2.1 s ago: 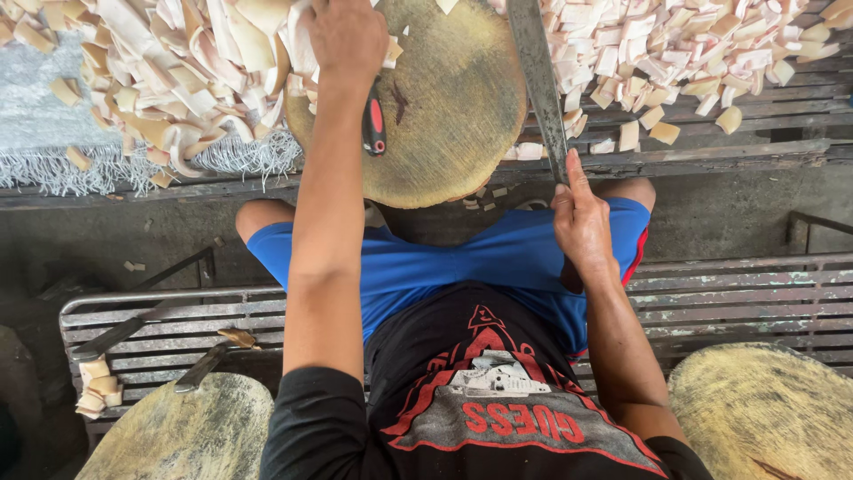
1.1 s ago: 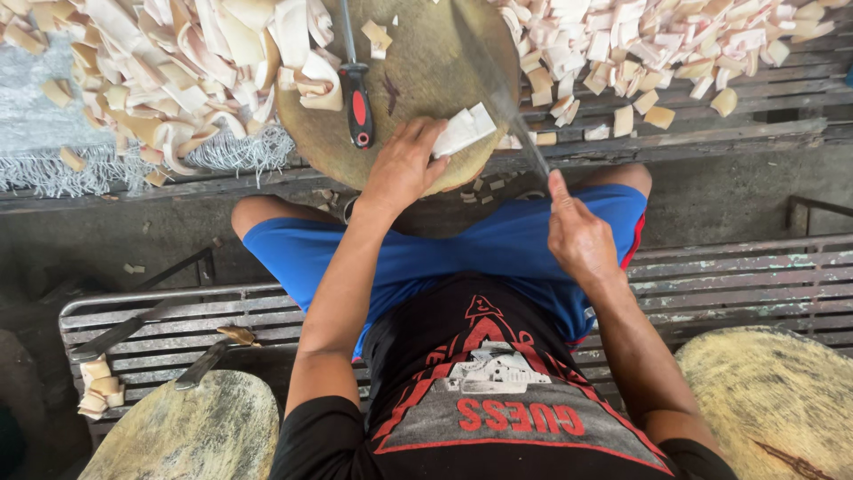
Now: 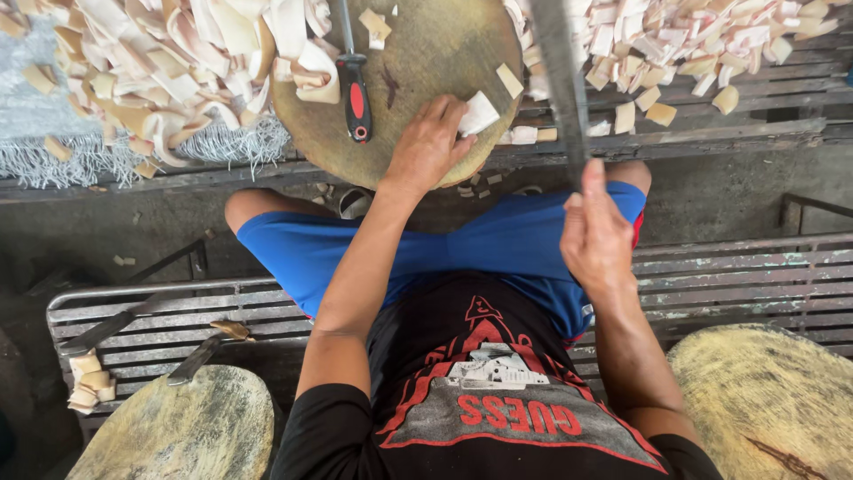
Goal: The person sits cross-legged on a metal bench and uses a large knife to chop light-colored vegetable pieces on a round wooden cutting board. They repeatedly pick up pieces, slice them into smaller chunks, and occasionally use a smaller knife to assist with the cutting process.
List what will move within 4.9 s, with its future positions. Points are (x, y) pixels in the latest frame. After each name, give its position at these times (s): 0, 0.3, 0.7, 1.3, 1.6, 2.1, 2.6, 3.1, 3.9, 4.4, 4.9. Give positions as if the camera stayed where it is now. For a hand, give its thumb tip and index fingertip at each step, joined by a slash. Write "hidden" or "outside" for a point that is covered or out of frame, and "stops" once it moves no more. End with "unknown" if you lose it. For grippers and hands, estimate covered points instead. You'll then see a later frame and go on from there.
large machete knife: (564, 77) (483, 99) (482, 106) (471, 124) (541, 64) (534, 70) (564, 72) (566, 77) (492, 90) (468, 123) (466, 118)
curled white pork skin strip: (319, 69) (319, 69) (319, 69) (319, 69) (309, 62) (334, 42) (473, 107) (472, 110) (461, 124) stops
left hand: (471, 141)/(464, 110) (471, 141)/(462, 111) (472, 137)/(463, 105) (404, 106)/(398, 86) (339, 94)/(315, 68) (362, 76)/(353, 65) (453, 146)/(452, 112) (448, 145)/(450, 115) (451, 138)/(445, 133) (433, 119)/(429, 117) (399, 107)/(399, 105)
right hand: (574, 203)/(594, 168) (544, 210)/(541, 170) (551, 216)/(546, 179) (550, 220)/(543, 182) (573, 183)/(585, 138) (554, 185)/(567, 141) (574, 197)/(595, 159) (578, 199)/(596, 164) (544, 219)/(545, 179) (529, 235)/(526, 196) (532, 235)/(526, 197)

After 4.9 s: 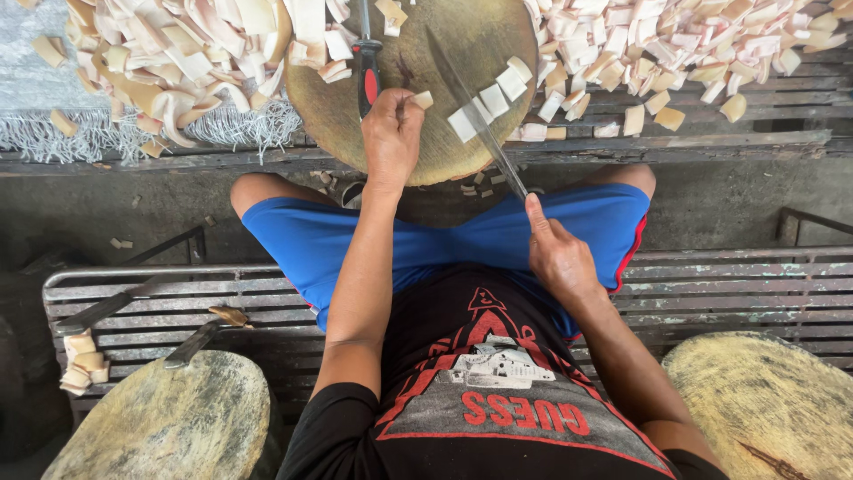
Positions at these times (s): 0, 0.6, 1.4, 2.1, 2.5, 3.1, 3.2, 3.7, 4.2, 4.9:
large machete knife: (476, 117) (472, 123) (534, 71) (597, 81) (567, 84) (577, 85) (499, 110) (483, 98) (474, 110) (582, 58)
curled white pork skin strip: (465, 123) (479, 104) hidden hidden hidden hidden hidden hidden hidden hidden
tan-backed pork skin strip: hidden hidden (366, 21) (475, 101) (466, 108) (473, 106) (472, 106) (467, 110) (458, 118) hidden
small pork skin offcut: (421, 100) (322, 73) (332, 82) (341, 90) stops
left hand: (410, 103)/(410, 101) (359, 91)/(350, 78) (361, 37)/(346, 29) (455, 140)/(451, 99) (438, 136)/(443, 116) (439, 123)/(454, 112) (441, 120)/(457, 111) (446, 119)/(455, 113) (449, 124)/(449, 108) (512, 58)/(477, 7)
right hand: (536, 236)/(532, 197) (542, 222)/(536, 185) (558, 195)/(568, 152) (589, 201)/(613, 170) (583, 211)/(600, 174) (575, 208)/(594, 172) (552, 210)/(556, 171) (542, 219)/(538, 179) (539, 224)/(536, 182) (593, 177)/(608, 133)

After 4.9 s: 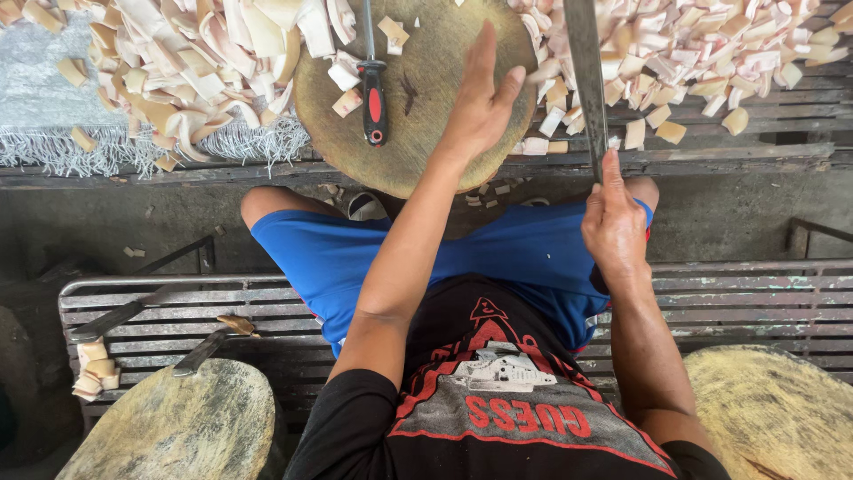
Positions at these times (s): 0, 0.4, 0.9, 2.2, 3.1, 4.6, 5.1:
large machete knife: (586, 73) (479, 51) (458, 40) (515, 64) (548, 77) (538, 89) (505, 100)
short curved pork skin strip: hidden hidden hidden (414, 41) (501, 82) (494, 101) (484, 111)
pale pork skin strip with bent end: hidden hidden hidden (409, 81) (419, 62) stops
pinkish-white pork skin strip: hidden hidden hidden (394, 2) (407, 43) stops
left hand: (518, 71)/(485, 21) outside unknown
right hand: (595, 190)/(610, 147) (497, 133)/(507, 86) (470, 123)/(484, 75) (527, 165)/(542, 123) (560, 192)/(574, 150) (569, 210)/(578, 171) (552, 218)/(552, 178)

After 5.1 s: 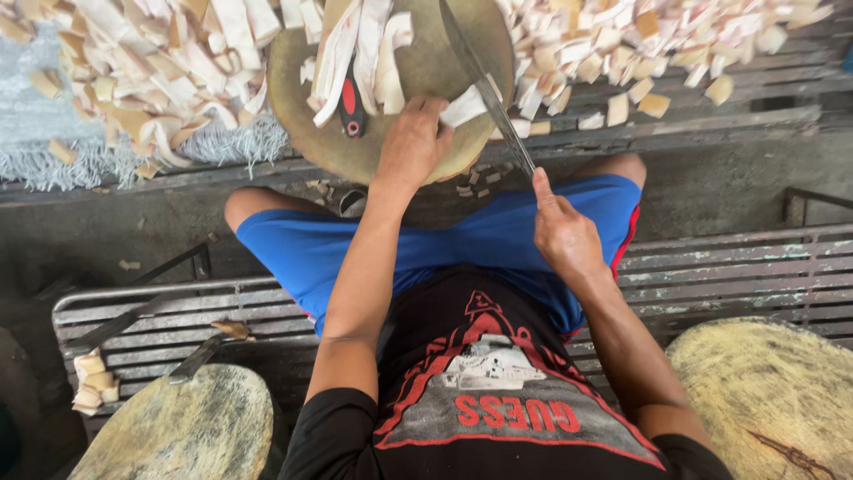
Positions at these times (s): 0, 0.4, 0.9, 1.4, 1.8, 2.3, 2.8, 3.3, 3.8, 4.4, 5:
large machete knife: (488, 91) (490, 91) (476, 99) (506, 100) (552, 75) (577, 80) (583, 78) (568, 80) (544, 81) (476, 116) (541, 72)
short curved pork skin strip: (468, 104) (473, 103) (474, 106) (513, 77) hidden hidden hidden hidden hidden hidden hidden
pale pork skin strip with bent end: (391, 63) (391, 63) (392, 51) (405, 38) (477, 89) (477, 95) (481, 95) (474, 103) (477, 102) (483, 98) hidden
pinkish-white pork skin strip: (369, 51) (369, 51) (369, 51) (369, 51) (369, 51) (369, 51) (369, 51) (369, 51) (369, 51) (386, 34) (388, 18)
left hand: (451, 125)/(446, 102) (459, 124)/(455, 101) (431, 117)/(414, 80) (399, 86)/(390, 53) (446, 114)/(454, 85) (447, 109)/(444, 91) (461, 109)/(460, 88) (454, 111)/(447, 95) (467, 108)/(451, 102) (395, 92)/(381, 63) (412, 64)/(368, 27)
right hand: (546, 207)/(543, 166) (547, 205)/(552, 167) (537, 219)/(533, 178) (556, 214)/(559, 174) (577, 190)/(589, 151) (582, 198)/(599, 169) (576, 193)/(598, 160) (571, 195)/(588, 163) (559, 203)/(574, 169) (545, 218)/(541, 179) (569, 188)/(580, 147)

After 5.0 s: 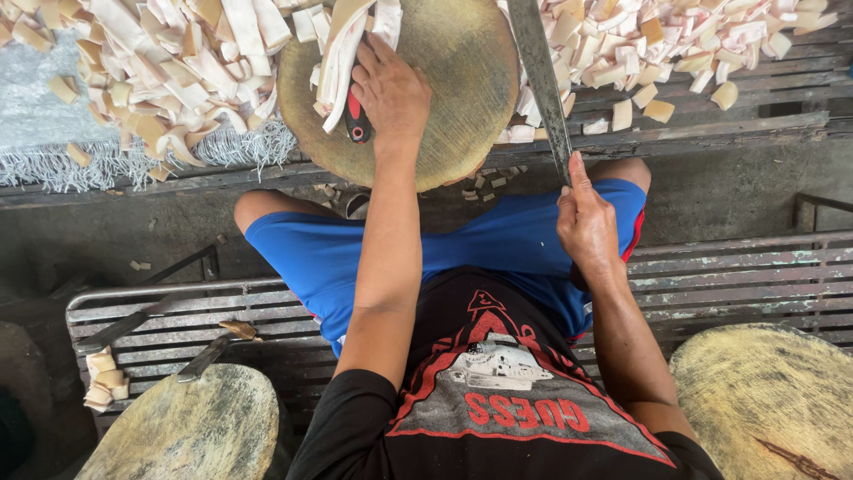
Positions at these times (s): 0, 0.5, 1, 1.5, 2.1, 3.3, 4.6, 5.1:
large machete knife: (538, 77) (539, 78) (523, 85) (532, 81) (572, 77) (478, 101) (544, 79) (559, 84)
pinkish-white pork skin strip: (385, 27) (483, 97) (445, 125) (485, 115) (483, 109) (473, 119) hidden hidden
long white pork skin strip: (337, 75) (337, 75) (337, 75) (337, 75) (337, 75) (337, 75) (342, 47) (447, 53)
long tan pork skin strip: (346, 19) (346, 19) (346, 19) (346, 19) (346, 19) (346, 19) (328, 42) (340, 50)
left hand: (411, 71)/(368, 35) (481, 117)/(484, 81) (446, 132)/(441, 107) (468, 143)/(468, 108) (469, 131)/(465, 104) (461, 147)/(453, 123) (360, 96)/(325, 48) (438, 104)/(422, 60)
right hand: (568, 192)/(577, 151) (566, 193)/(576, 150) (556, 197)/(565, 155) (565, 194)/(577, 156) (580, 200)/(600, 164) (538, 219)/(534, 180) (577, 187)/(585, 146) (578, 192)/(591, 151)

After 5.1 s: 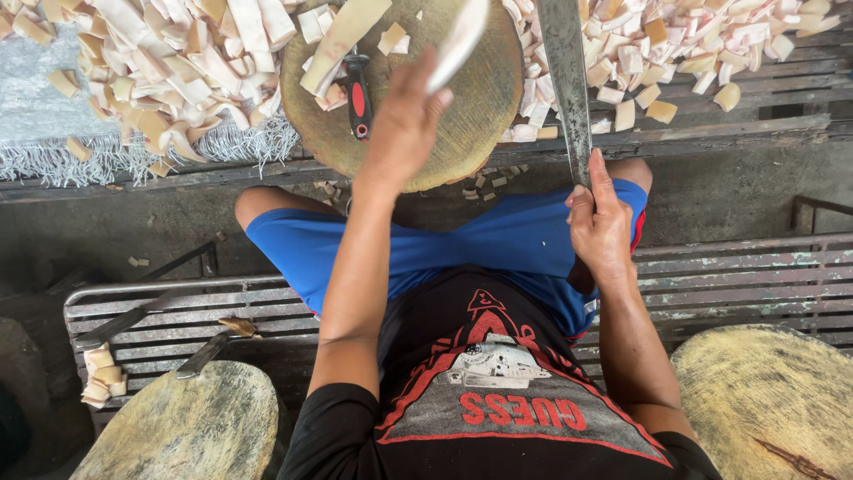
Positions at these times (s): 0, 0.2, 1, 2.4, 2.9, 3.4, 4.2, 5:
large machete knife: (568, 80) (549, 80) (588, 77) (517, 89) (469, 108) (491, 108) (541, 78) (603, 71)
long white pork skin strip: (457, 47) (493, 99) (488, 105) (473, 117) (468, 121) hidden hidden hidden
long tan pork skin strip: (343, 43) (343, 43) (343, 43) (343, 43) (343, 43) (352, 21) (480, 97) (480, 97)
left hand: (445, 99)/(430, 53) (463, 139)/(465, 103) (460, 133)/(466, 90) (465, 137)/(457, 114) (459, 136)/(446, 108) (351, 75)/(315, 27) (457, 108)/(460, 100) (460, 108)/(465, 97)
right hand: (584, 191)/(598, 149) (575, 195)/(589, 154) (587, 197)/(606, 163) (553, 211)/(561, 175) (539, 221)/(535, 182) (560, 214)/(556, 177) (571, 189)/(584, 148) (599, 191)/(627, 157)

